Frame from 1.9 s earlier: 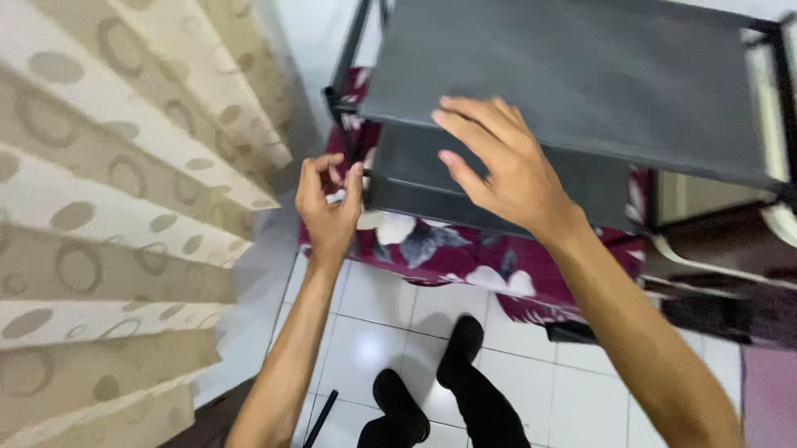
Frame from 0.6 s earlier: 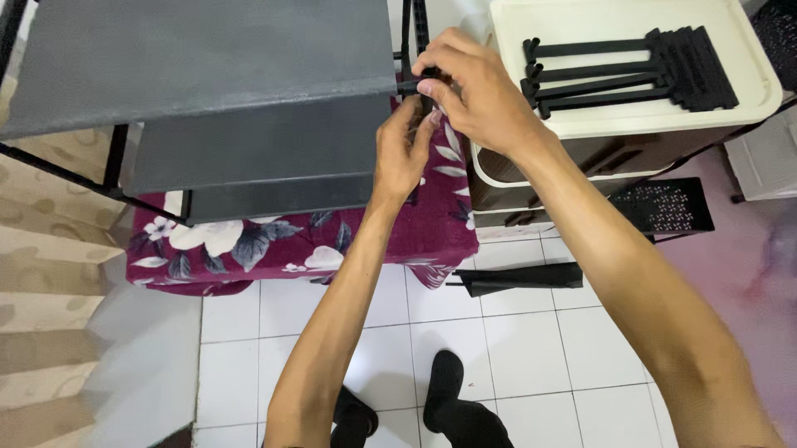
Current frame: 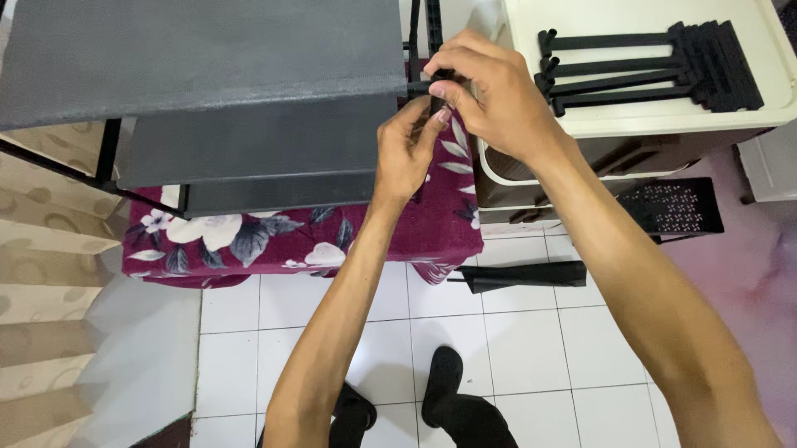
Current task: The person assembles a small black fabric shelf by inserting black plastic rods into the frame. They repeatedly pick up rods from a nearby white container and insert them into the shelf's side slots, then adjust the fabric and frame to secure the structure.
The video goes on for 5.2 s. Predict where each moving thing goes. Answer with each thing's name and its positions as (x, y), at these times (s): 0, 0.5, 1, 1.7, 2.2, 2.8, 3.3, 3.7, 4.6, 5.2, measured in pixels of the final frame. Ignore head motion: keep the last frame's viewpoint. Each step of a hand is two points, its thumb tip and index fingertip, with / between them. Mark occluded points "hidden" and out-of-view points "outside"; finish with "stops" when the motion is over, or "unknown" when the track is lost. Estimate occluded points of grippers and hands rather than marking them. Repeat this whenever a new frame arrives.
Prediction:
black three-tier fabric shelf: (230, 92) (231, 94) (233, 101) (237, 94) (226, 84) (338, 3) (329, 146) (355, 100) (312, 59) (349, 151)
left hand: (445, 113)/(444, 102) (444, 134)/(440, 115) (444, 139)/(441, 134) (416, 124)/(422, 112) (424, 92)/(410, 48) outside outside (21, 163)/(16, 144) outside outside
right hand: (435, 89)/(432, 71) (434, 98)/(433, 78) (435, 105)/(436, 87) (443, 117)/(423, 117) (420, 143)/(414, 130) (148, 57)/outside (195, 244)/(237, 216) (251, 163)/(286, 143) (236, 201)/(262, 169) outside

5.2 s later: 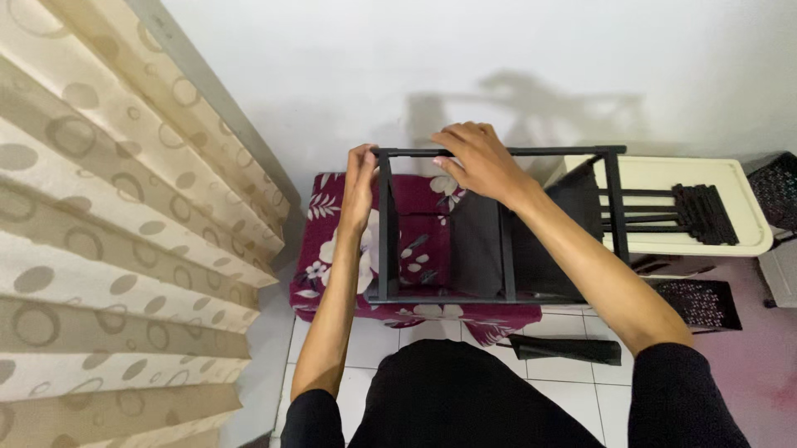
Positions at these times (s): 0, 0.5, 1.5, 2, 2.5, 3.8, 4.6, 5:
black three-tier fabric shelf: (486, 236) (484, 244) (486, 224) (474, 216) (475, 204) (473, 192) (479, 187) (427, 224)
left hand: (368, 154)/(375, 147) (379, 134)/(396, 161) (369, 189)/(375, 186) (381, 236)/(382, 231) (367, 189)/(384, 178) (374, 188)/(394, 165) (388, 218)/(391, 204) (409, 175)/(405, 157)
right hand: (433, 165)/(431, 142) (424, 169)/(430, 164) (438, 151)/(439, 135) (444, 198)/(443, 178) (441, 240)/(443, 220) (437, 232)/(443, 222) (455, 198)/(462, 188) (499, 162)/(505, 156)

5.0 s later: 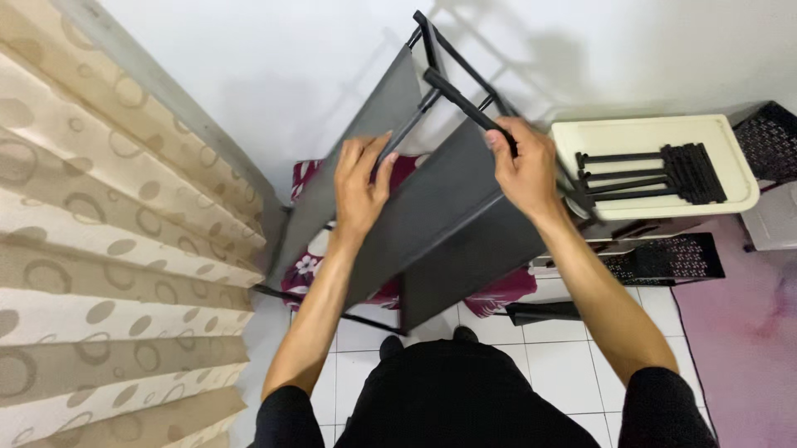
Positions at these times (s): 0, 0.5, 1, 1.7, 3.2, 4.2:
black three-tier fabric shelf: (417, 205) (399, 170) (404, 168) (408, 184) (384, 217) (426, 195)
left hand: (394, 154)/(388, 134) (465, 177)/(470, 160) (478, 194)/(483, 180) (314, 210)/(313, 208) (345, 173)/(341, 159) (509, 220)/(502, 208)
right hand: (490, 131)/(496, 124) (541, 181)/(516, 199) (544, 181)/(520, 183) (527, 185)/(546, 171) (455, 183)/(464, 179) (495, 236)/(500, 220)

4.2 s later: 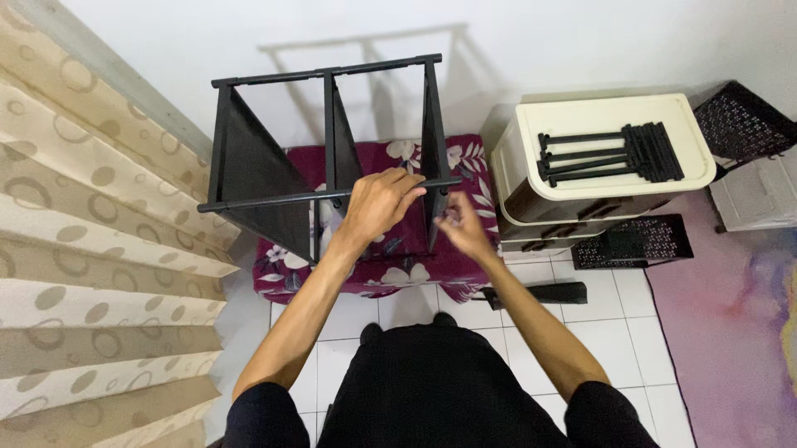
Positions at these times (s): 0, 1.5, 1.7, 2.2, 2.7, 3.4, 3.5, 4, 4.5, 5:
black three-tier fabric shelf: (336, 168) (346, 168) (346, 167) (345, 165) (348, 194) (340, 221) (343, 222) (340, 215) (383, 191) (455, 202)
left hand: (424, 190)/(419, 179) (430, 200)/(415, 197) (429, 200)/(415, 196) (401, 157)/(395, 142) (399, 106)/(394, 103) (412, 141)/(391, 144) (413, 142)/(393, 145) (416, 133)/(399, 136) (346, 102)/(344, 105) (321, 142)/(323, 145)
right hand: (436, 213)/(442, 197) (451, 127)/(434, 168) (445, 130)/(432, 170) (449, 136)/(456, 118) (454, 156)/(458, 153) (437, 77)/(426, 132) (438, 76)/(426, 131) (483, 64)/(435, 118) (419, 97)/(421, 113) (348, 143)/(369, 148)

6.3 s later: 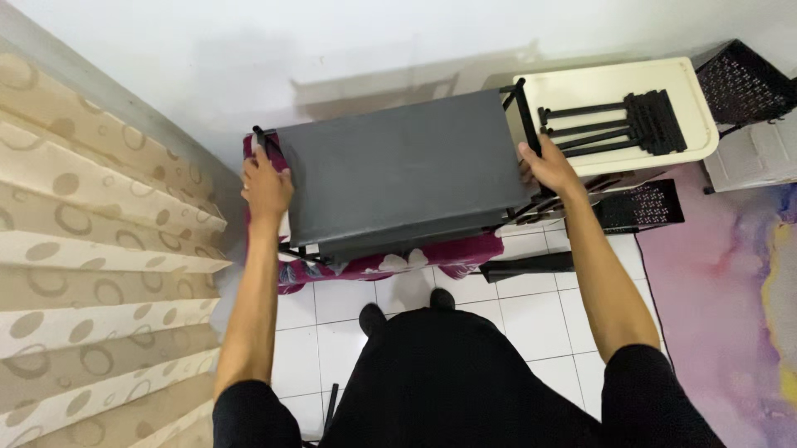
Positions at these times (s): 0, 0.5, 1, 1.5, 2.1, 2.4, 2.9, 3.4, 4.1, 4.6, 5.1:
black three-tier fabric shelf: (398, 177) (393, 178) (448, 165) (493, 144) (471, 156) (461, 161) (452, 160) (452, 162) (466, 153) (454, 156) (459, 158)
left hand: (288, 172)/(256, 146) (443, 216)/(443, 202) (412, 188)/(404, 177) (397, 214)/(383, 214) (388, 233)/(371, 235) (332, 205)/(347, 186) (323, 168)/(364, 193) (337, 172)/(368, 197) (286, 59)/(316, 66) (321, 54)/(342, 85) (308, 53)/(338, 71)
right hand: (523, 144)/(527, 148) (518, 209)/(516, 198) (541, 136)/(529, 130) (450, 172)/(451, 158) (406, 215)/(411, 202) (403, 210)/(420, 206) (398, 210)/(423, 208) (398, 216)/(424, 213) (404, 86)/(414, 78) (381, 87)/(395, 91) (380, 89)/(395, 88)

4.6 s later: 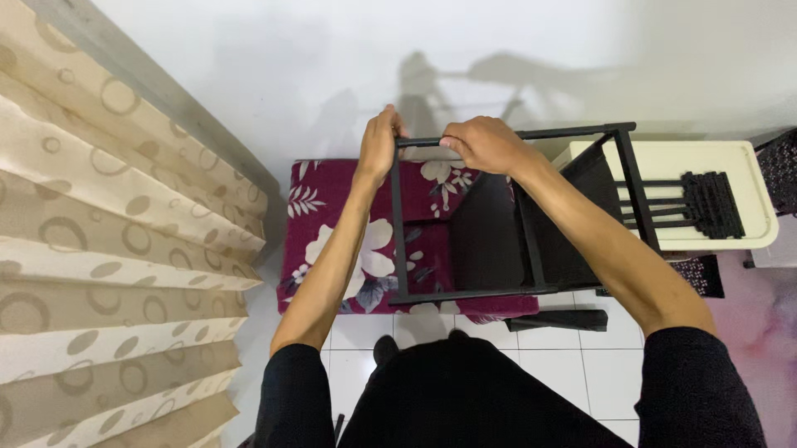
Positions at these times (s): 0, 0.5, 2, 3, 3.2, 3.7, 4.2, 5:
black three-tier fabric shelf: (504, 224) (509, 227) (442, 184) (430, 210) (431, 215) (428, 203) stops
left hand: (386, 104)/(401, 135) (375, 103)/(399, 121) (416, 188)/(420, 180) (443, 260)/(441, 249) (404, 238)/(387, 222) (289, 194)/(299, 212) (290, 194)/(292, 206) (334, 213)/(311, 198)
right hand: (440, 144)/(452, 148) (440, 147)/(453, 146) (597, 185)/(589, 181) (563, 241)/(546, 244) (590, 223)/(575, 234) (554, 198)/(559, 213) (550, 198)/(558, 210) (533, 217)/(541, 209)

